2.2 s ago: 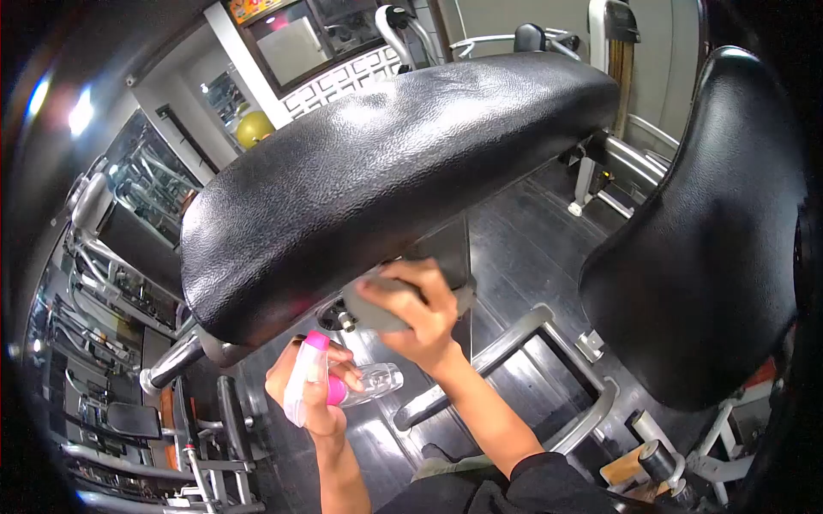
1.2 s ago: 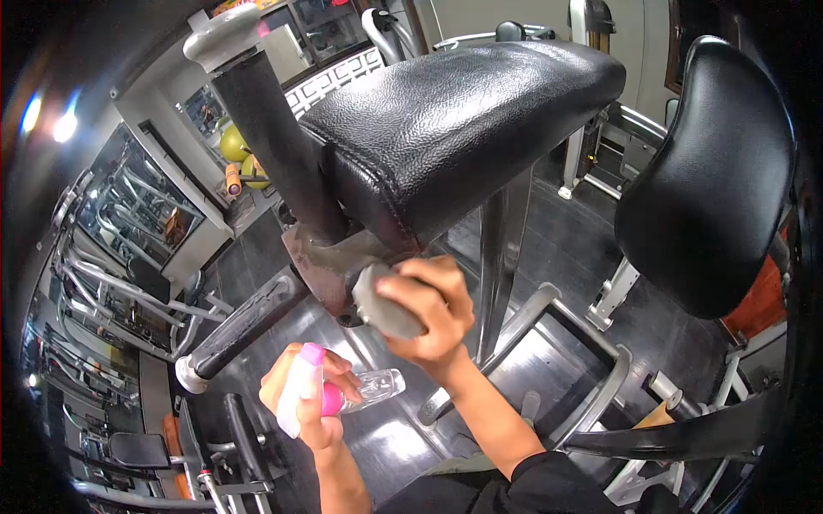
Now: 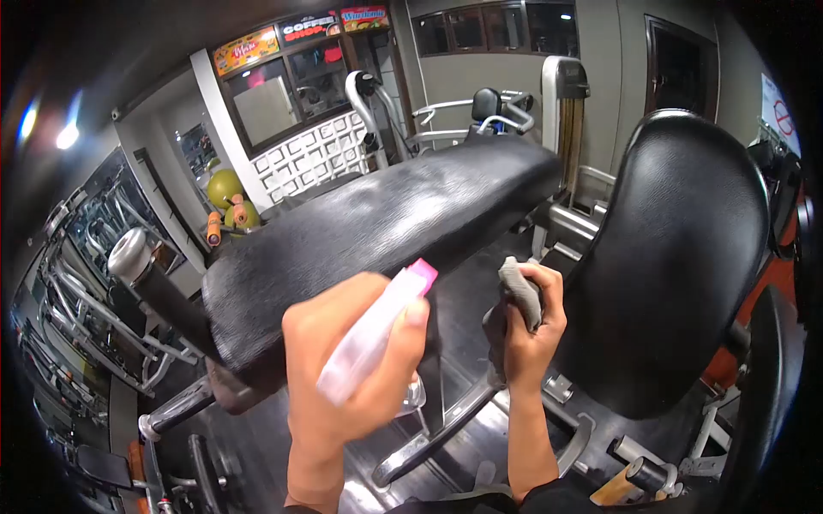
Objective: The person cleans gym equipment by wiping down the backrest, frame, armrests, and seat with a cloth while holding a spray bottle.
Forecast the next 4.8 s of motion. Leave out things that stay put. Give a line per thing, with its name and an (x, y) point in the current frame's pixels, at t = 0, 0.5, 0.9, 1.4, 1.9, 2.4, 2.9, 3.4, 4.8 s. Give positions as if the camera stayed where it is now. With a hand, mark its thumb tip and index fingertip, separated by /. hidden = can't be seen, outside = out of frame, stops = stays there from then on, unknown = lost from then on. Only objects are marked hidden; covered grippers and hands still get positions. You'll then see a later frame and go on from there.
clear spray bottle with pink nozzle: (388, 353) (494, 236) (501, 226) (499, 213) (504, 207) (506, 208) (500, 204) (471, 227) (445, 247)
grey cleaning cloth: (517, 298) (552, 239) (537, 187) (515, 136) (506, 132) (546, 145) (530, 156) (509, 165) (451, 197)
left hand: (409, 306)/(406, 311) (517, 161)/(503, 193) (511, 164)/(504, 193) (519, 177)/(506, 199) (523, 182)/(511, 203) (522, 183)/(512, 203) (521, 185)/(511, 198) (496, 209)/(483, 222) (456, 211)/(454, 231)
right hand: (506, 305)/(516, 273) (541, 241)/(550, 212) (536, 196)/(541, 164) (525, 142)/(520, 140) (514, 132)/(517, 133) (545, 149)/(536, 142) (537, 165)/(526, 147) (518, 173)/(503, 157) (463, 198)/(443, 181)

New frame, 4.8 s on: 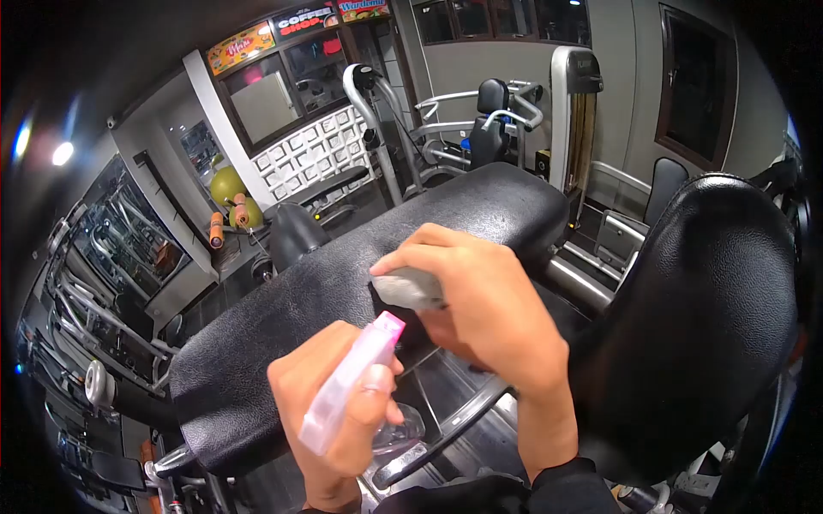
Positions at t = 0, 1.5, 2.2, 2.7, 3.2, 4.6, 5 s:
clear spray bottle with pink nozzle: (373, 405) (292, 485) (273, 510) (260, 509) (266, 513) (497, 473) (486, 398)
grey cleaning cloth: (409, 290) (437, 304) (390, 356) (317, 408) (295, 393) (623, 488) (589, 449)
left hand: (384, 367)/(395, 364) (235, 466)/(273, 432) (231, 496)/(264, 465) (224, 492)/(257, 468) (237, 500)/(268, 473) (515, 453)/(529, 440) (509, 360)/(506, 369)
right hand: (425, 289)/(399, 270) (289, 301)/(277, 304) (356, 301)/(330, 286) (270, 357)/(244, 352) (221, 354)/(198, 350) (617, 479)/(636, 461) (584, 444)/(598, 419)

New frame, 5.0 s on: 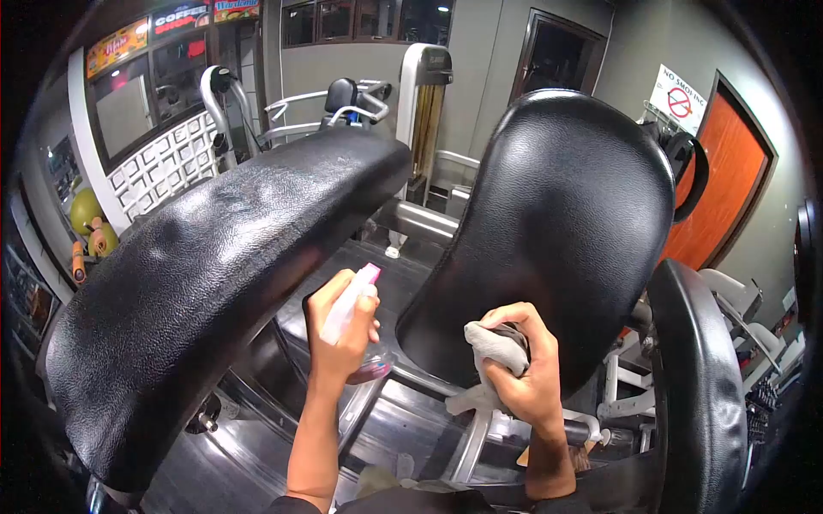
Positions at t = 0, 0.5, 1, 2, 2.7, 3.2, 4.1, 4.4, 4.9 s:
clear spray bottle with pink nozzle: (363, 337) (349, 326) (334, 340) (348, 330) (354, 321) (355, 329) (397, 313) (450, 231) (487, 247)
grey cleaning cloth: (492, 360) (413, 339) (405, 286) hidden (402, 217) (414, 275) (606, 290) (636, 291) (622, 242)
left hand: (374, 288)/(374, 303) (354, 297)/(360, 308) (349, 326)/(352, 323) (364, 311)/(369, 314) (369, 306)/(372, 310) (364, 309)/(374, 315) (419, 246)/(445, 251) (474, 128)/(504, 137) (508, 150)/(538, 165)
right hand: (485, 358)/(488, 325) (408, 347)/(408, 304) (413, 212)/(416, 198) (426, 250)/(420, 239) (425, 250)/(412, 235) (408, 235)/(409, 226) (607, 200)/(603, 172) (638, 240)/(638, 218) (634, 168)/(638, 137)

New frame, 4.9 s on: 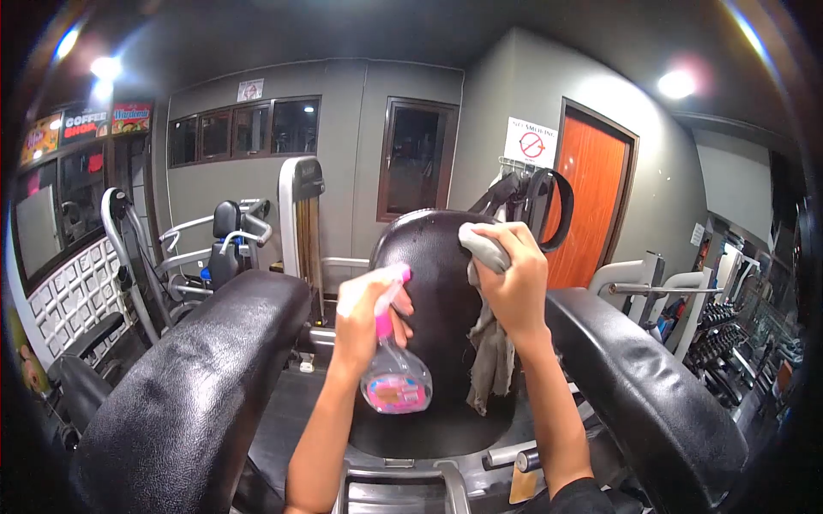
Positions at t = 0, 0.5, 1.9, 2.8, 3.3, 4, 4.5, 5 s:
clear spray bottle with pink nozzle: (390, 350) (383, 362) (384, 364) (391, 371) (407, 362) (400, 370) (402, 371) (396, 381)
grey cleaning cloth: (489, 308) (452, 316) (483, 267) (494, 294) (502, 274) (515, 287) (501, 288) (467, 297)
left hand: (384, 277)/(409, 278) (374, 298)/(403, 314) (378, 303)/(408, 314) (383, 309)/(404, 338) (403, 301)/(424, 312) (395, 312)/(417, 326) (399, 314)/(414, 339) (394, 329)/(412, 348)
right hand: (483, 252)/(480, 229) (415, 252)/(402, 241) (460, 199)/(464, 203) (465, 238)/(451, 217) (463, 200)/(455, 200) (505, 235)/(504, 213) (481, 247)/(479, 219) (432, 251)/(426, 232)

